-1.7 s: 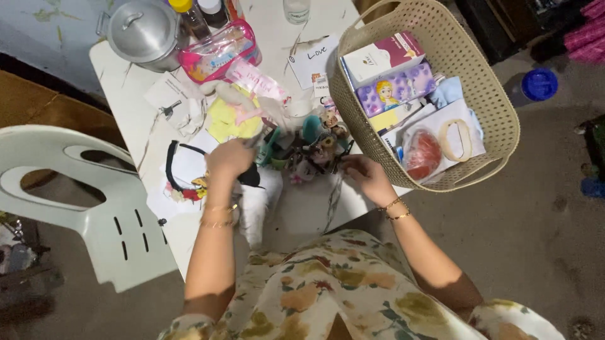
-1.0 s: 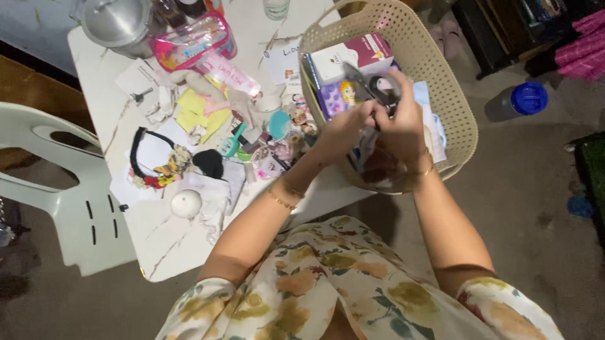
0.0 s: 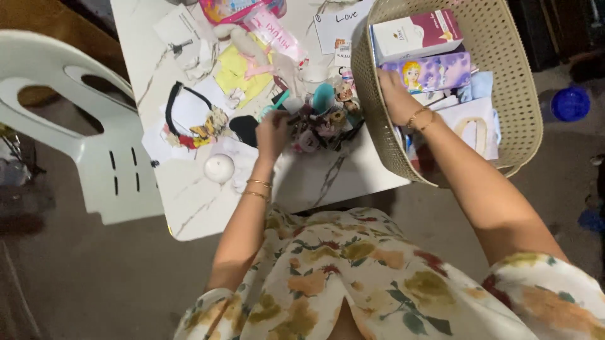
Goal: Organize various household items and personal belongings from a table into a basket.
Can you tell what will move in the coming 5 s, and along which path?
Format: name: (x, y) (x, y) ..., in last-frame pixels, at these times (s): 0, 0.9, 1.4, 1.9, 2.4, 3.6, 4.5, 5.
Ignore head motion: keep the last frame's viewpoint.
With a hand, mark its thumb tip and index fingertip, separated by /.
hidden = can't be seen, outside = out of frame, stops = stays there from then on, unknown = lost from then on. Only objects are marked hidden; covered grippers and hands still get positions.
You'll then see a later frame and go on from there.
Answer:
round teal lid: (323, 97) (267, 89) (241, 99) stops
light blue pom-pom hair tie: hidden hidden hidden hidden (340, 121) (340, 121) (314, 98) (321, 65)
round black container: (245, 129) (245, 129) (245, 129) (245, 129) (236, 126) hidden (228, 132) (228, 132)
left hand: (283, 117)/(284, 114) (260, 93)/(254, 92) (253, 127)/(250, 121) (292, 167)/(287, 145) (252, 133)/(226, 114) (259, 106)/(257, 98) (279, 117)/(279, 113) (266, 81)/(275, 92)
right hand: (374, 101)/(369, 69) (385, 154)/(383, 143) (324, 151)/(316, 122) (328, 164)/(324, 156) (340, 148)/(343, 135) (321, 136)/(322, 132) (320, 97)/(324, 95) (332, 60)/(335, 63)

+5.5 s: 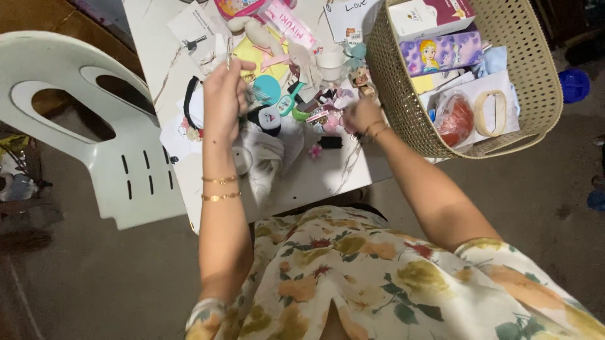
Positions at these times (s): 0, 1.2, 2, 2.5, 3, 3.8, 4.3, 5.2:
bunch of pink and pearl hair accessories: (334, 117) (340, 56) (339, 15) (307, 25) (303, 1) (228, 53) (231, 93) (286, 45)
left hand: (236, 63)/(250, 71) (327, 57)/(334, 33) outside (308, 56)/(308, 45) outside/(251, 13) (236, 47)/(235, 36) (227, 79)/(233, 78) (282, 43)/(282, 21)
right hand: (347, 110)/(349, 114) (346, 56)/(334, 50) (340, 4)/outside (312, 3)/outside outside (343, 98)/(341, 97) (341, 100)/(353, 98) (304, 41)/(299, 26)

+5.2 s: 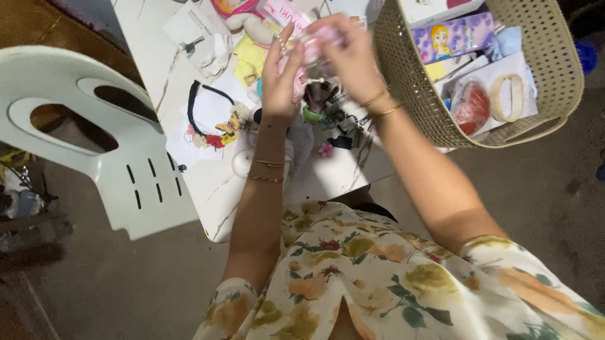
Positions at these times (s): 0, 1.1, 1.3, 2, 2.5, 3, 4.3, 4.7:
bunch of pink and pearl hair accessories: (307, 52) (240, 123) (237, 125) (227, 99) (340, 47) outside (466, 46) outside
light blue pom-pom hair tie: hidden hidden (337, 39) (344, 115) (382, 70) (478, 56) hidden outside
left hand: (298, 48)/(295, 24) (247, 120)/(252, 115) (251, 121)/(254, 115) (245, 102)/(223, 93) (369, 63)/(359, 37) outside (487, 57)/(482, 21) outside
right hand: (320, 44)/(313, 27) (347, 52)/(349, 20) (346, 44)/(351, 39) (340, 119)/(343, 113) (391, 72)/(383, 52) (513, 7)/(440, 25) (459, 41)/(450, 33) outside

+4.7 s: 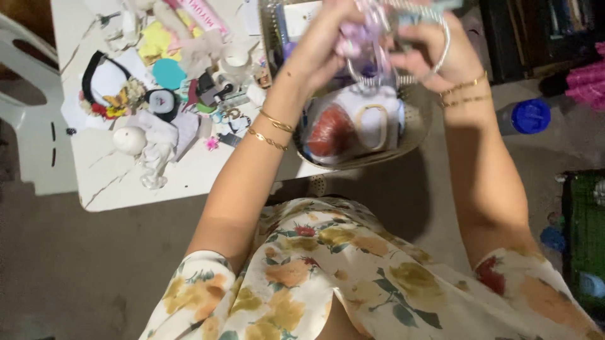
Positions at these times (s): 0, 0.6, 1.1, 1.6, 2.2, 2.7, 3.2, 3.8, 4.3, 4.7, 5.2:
bunch of pink and pearl hair accessories: (376, 40) (400, 114) (377, 109) (375, 112) stops
light blue pom-pom hair tie: (416, 13) (414, 104) hidden hidden (375, 140) stops
small doll figure: (261, 84) (261, 84) (261, 84) (261, 84) (261, 84) (256, 76) (220, 81) (404, 108) stops
small black and white clip: hidden hidden hidden hidden hidden (190, 132) (237, 116) (305, 94) (365, 118) (368, 119) (372, 122)
left hand: (362, 16)/(371, 3) (391, 122)/(392, 106) (346, 100)/(344, 86) (213, 124)/(213, 116) (200, 100)/(203, 95) (194, 139)/(189, 130) (180, 102)/(183, 98) (301, 67)/(310, 65) (367, 104)/(367, 99) (295, 91)/(305, 89) (183, 144)/(182, 146)
right hand: (401, 26)/(389, 7) (417, 115)/(408, 97) (374, 132)/(369, 126) (274, 95)/(264, 78) (237, 121)/(236, 117) (258, 95)/(262, 72) (225, 95)/(229, 90) (396, 116)/(404, 104) (375, 118)/(375, 105) (374, 139)/(383, 113) (281, 94)/(283, 87)

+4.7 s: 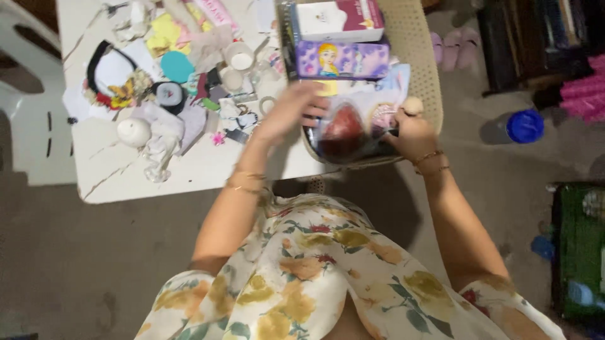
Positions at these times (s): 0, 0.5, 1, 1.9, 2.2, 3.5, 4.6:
round black container: (168, 95) (168, 95) (168, 95) (168, 95) (168, 95) (168, 95) (157, 78)
crumpled white tissue: (160, 158) (160, 158) (160, 158) (160, 158) (160, 158) (151, 122) (35, 107)
round white candle: (133, 131) (133, 131) (133, 131) (129, 113) (125, 98) (136, 134) (136, 134)
small black and white clip: (386, 122) (396, 127) (406, 131) stops
left hand: (314, 90)/(323, 88) (194, 138)/(192, 141) (232, 77)/(235, 72) (114, 122)/(117, 117) (120, 106)/(122, 104) (150, 125)/(150, 117) (41, 110)/(41, 105)
right hand: (385, 140)/(395, 116) (304, 92)/(306, 85) (249, 133)/(254, 128) (264, 97)/(263, 91) (262, 89)/(255, 85) (241, 110)/(239, 101) (164, 68)/(152, 65)

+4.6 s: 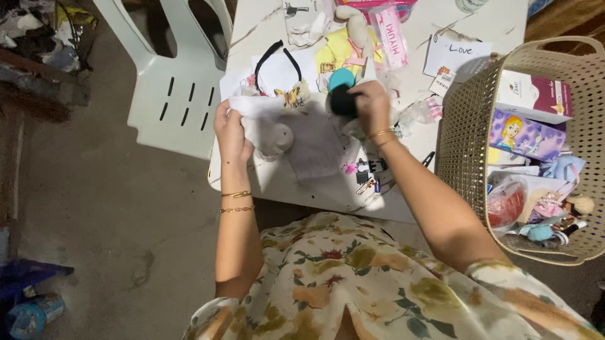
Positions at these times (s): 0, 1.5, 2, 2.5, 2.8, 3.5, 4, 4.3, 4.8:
round teal lid: (341, 80) (341, 80) (341, 80) (332, 89) (337, 115) stops
round black container: (344, 100) (436, 59) (453, 24) (428, 41) stops
crumpled white tissue: (253, 109) (395, 63) (429, 43) (425, 63) stops
black headband with flowers and butterflies: (278, 77) (277, 72) (276, 78) (230, 115) (225, 121) (228, 119) (273, 76) (332, 73) (332, 96)
white plush toy: (355, 28) (355, 28) (355, 28) (355, 28) (358, 25) (455, 10) (441, 19) (559, 115) (567, 192)
left hand: (242, 106)/(238, 99) (302, 92)/(302, 69) (276, 95)/(270, 80) (215, 102)/(217, 93) (218, 111)/(211, 98) (227, 104)/(218, 87) (280, 65)/(276, 46) (346, 63)/(346, 46) (351, 93)/(349, 77)
right hand: (360, 96)/(353, 91) (426, 72)/(451, 42) (445, 32)/(465, 8) (343, 92)/(330, 77) (356, 49)/(355, 44) (452, 2)/(458, 6) (444, 21)/(461, 17) (585, 133)/outside (573, 229)/(595, 206)

